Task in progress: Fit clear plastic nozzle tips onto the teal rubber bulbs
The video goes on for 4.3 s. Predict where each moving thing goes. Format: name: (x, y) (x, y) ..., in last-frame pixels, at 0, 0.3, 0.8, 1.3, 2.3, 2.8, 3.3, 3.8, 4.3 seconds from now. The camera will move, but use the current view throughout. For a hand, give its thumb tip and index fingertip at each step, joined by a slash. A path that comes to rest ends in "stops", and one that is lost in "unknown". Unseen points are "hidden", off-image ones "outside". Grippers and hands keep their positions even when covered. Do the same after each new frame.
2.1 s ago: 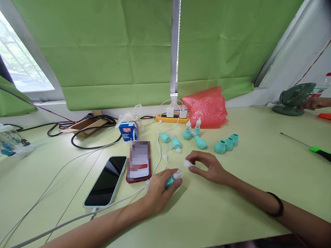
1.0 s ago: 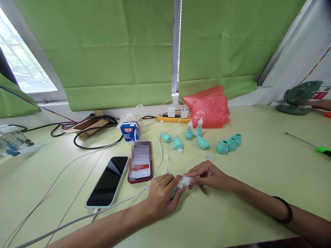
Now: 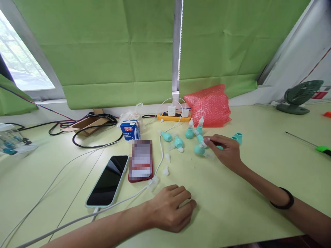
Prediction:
clear plastic nozzle tube: hidden hidden hidden (168, 183) (195, 175) (188, 178) (189, 181) (190, 180) (191, 177)
left hand: (190, 209)/(195, 206) (190, 206)/(191, 205) outside outside/(202, 247) (167, 171)/(174, 168) (180, 175)/(181, 176) (184, 181)/(187, 187) (182, 180)/(187, 185) (182, 181)/(189, 183)
right hand: (207, 142)/(205, 141) (198, 147)/(198, 137) (176, 189)/(168, 176) (170, 185)/(168, 179) (198, 178)/(195, 173) (190, 183)/(186, 178) (189, 187)/(185, 181) (190, 185)/(186, 179) (190, 181)/(187, 177)

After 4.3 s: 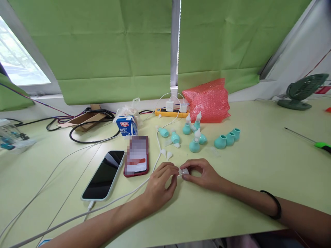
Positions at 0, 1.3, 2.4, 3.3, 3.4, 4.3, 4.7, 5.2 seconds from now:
clear plastic nozzle tube: (184, 172) (180, 176) (179, 173) (174, 166) (173, 166) (176, 172) (174, 176) (173, 181)
teal rubber bulb: (220, 143) (220, 143) (220, 143) (221, 136) (211, 146) (191, 174) (186, 179) (186, 181)
left hand: (175, 176)/(182, 178) (185, 181)/(185, 178) (182, 179)/(182, 172) (177, 170)/(177, 165) (177, 169)/(176, 166) (175, 169)/(169, 182) (171, 166)/(162, 180) (174, 174)/(167, 189)
right hand: (183, 176)/(180, 172) (186, 180)/(183, 178) (212, 137)/(210, 131) (213, 140)/(222, 129) (207, 151)/(217, 139) (194, 182)/(182, 166) (186, 179)/(176, 173) (181, 190)/(182, 189)

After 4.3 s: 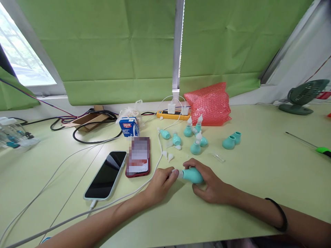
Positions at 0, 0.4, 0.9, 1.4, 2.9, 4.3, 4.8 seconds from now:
clear plastic nozzle tube: (177, 174) (176, 177) (175, 182) (175, 184) (175, 167) (176, 169) (177, 174)
teal rubber bulb: (192, 176) (187, 181) (187, 183) (187, 184) (167, 175) (168, 176) (169, 180)
translucent white nozzle tip: (171, 157) (171, 157) (171, 157) (171, 157) hidden (183, 165) (182, 171)
left hand: (177, 170)/(170, 183) (172, 167)/(163, 181) (176, 175)/(169, 190) (177, 177)/(172, 190) (176, 173)/(176, 171) (180, 172)/(181, 175) (181, 177)/(182, 177)
right hand: (195, 183)/(183, 168) (187, 181)/(178, 175) (182, 191)/(183, 191) (182, 200)/(181, 192) (180, 163)/(176, 162) (185, 167)/(184, 167) (187, 172)/(188, 174)

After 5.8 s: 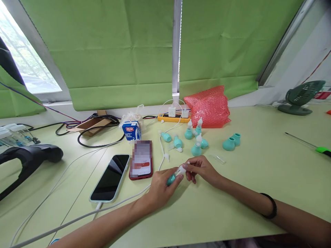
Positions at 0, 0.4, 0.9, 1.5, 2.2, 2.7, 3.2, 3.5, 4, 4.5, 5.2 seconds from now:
clear plastic nozzle tube: (178, 172) (179, 173) (181, 175) (179, 173) (226, 122) (218, 130) stops
teal rubber bulb: (171, 179) (171, 177) (174, 181) (173, 179) (224, 129) (215, 137) stops
translucent white nozzle tip: (183, 168) (184, 169) (185, 171) (184, 169) (228, 116) (220, 125) stops
clear plastic nozzle tube: (220, 160) (220, 160) (220, 160) (220, 160) (220, 160) (220, 160) (220, 160) (220, 160) (220, 160) (218, 158) (182, 172)
left hand: (182, 177)/(182, 173) (183, 175)/(180, 171) (184, 179)/(178, 184) (182, 177)/(177, 181) (180, 179)/(184, 180) (182, 186)/(186, 187) (183, 187)/(185, 187) (181, 177)/(182, 173) (181, 175)/(181, 176) (179, 172)/(178, 174) (178, 171)/(178, 171)
right hand: (184, 166)/(185, 175) (184, 168)/(183, 171) (184, 166)/(189, 176) (185, 162)/(182, 178) (226, 113)/(231, 123) (223, 119)/(225, 116) (190, 167)/(192, 170) (186, 171)/(185, 174) (185, 173)/(184, 170) (215, 161)/(222, 159) (185, 173)/(178, 167)

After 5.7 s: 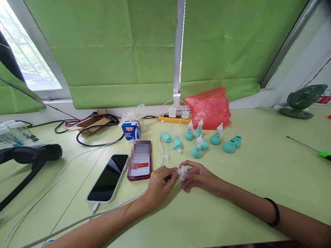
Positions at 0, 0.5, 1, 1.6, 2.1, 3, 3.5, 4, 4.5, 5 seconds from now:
clear plastic nozzle tube: (183, 173) (183, 170) (184, 170) (187, 172) (183, 179) (183, 181) (181, 178) (179, 176) (179, 172) (178, 170)
teal rubber bulb: (229, 147) (229, 147) (229, 147) (229, 147) (229, 147) (229, 147) (229, 147) (228, 149) (202, 182) (192, 175)
left hand: (177, 173)/(180, 172) (176, 177)/(181, 168) (177, 181)/(184, 168) (178, 172)/(178, 164) (186, 184)/(187, 173) (187, 184)/(186, 180) (186, 180)/(183, 178) (184, 182)/(181, 173) (180, 169)/(179, 171) (180, 171)/(177, 169)
right hand: (185, 175)/(181, 170) (186, 173)/(183, 168) (185, 173)/(185, 168) (185, 177)/(185, 172) (183, 184)/(177, 171) (184, 187)/(175, 173) (227, 135)/(229, 133) (231, 148)/(235, 145) (202, 184)/(197, 177) (188, 179)/(185, 173)

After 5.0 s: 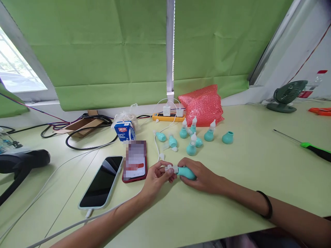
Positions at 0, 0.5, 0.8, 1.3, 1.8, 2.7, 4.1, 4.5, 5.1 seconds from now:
clear plastic nozzle tube: (172, 169) (174, 174) (174, 175) (177, 181) (178, 167) (182, 164) (181, 168) (182, 168) (183, 171)
teal rubber bulb: (187, 173) (187, 177) (187, 179) (189, 181) (189, 171) (193, 168) (198, 181) stops
translucent white nozzle tip: (162, 156) (162, 156) (162, 156) (162, 156) (166, 158) (175, 162) (174, 165) (174, 165) (175, 169)
left hand: (175, 170)/(172, 168) (179, 173)/(175, 174) (180, 176)/(174, 177) (184, 185)/(178, 184) (165, 160)/(169, 155) (175, 158)/(176, 158) (177, 164)/(175, 168) (179, 166)/(177, 167) (180, 173)/(185, 170)
right hand: (184, 177)/(180, 172) (186, 176)/(181, 173) (185, 178)/(180, 177) (186, 193)/(184, 188) (180, 177)/(183, 178) (185, 170)/(184, 170) (183, 172)/(185, 181) (183, 173)/(186, 182) (186, 170)/(183, 174)

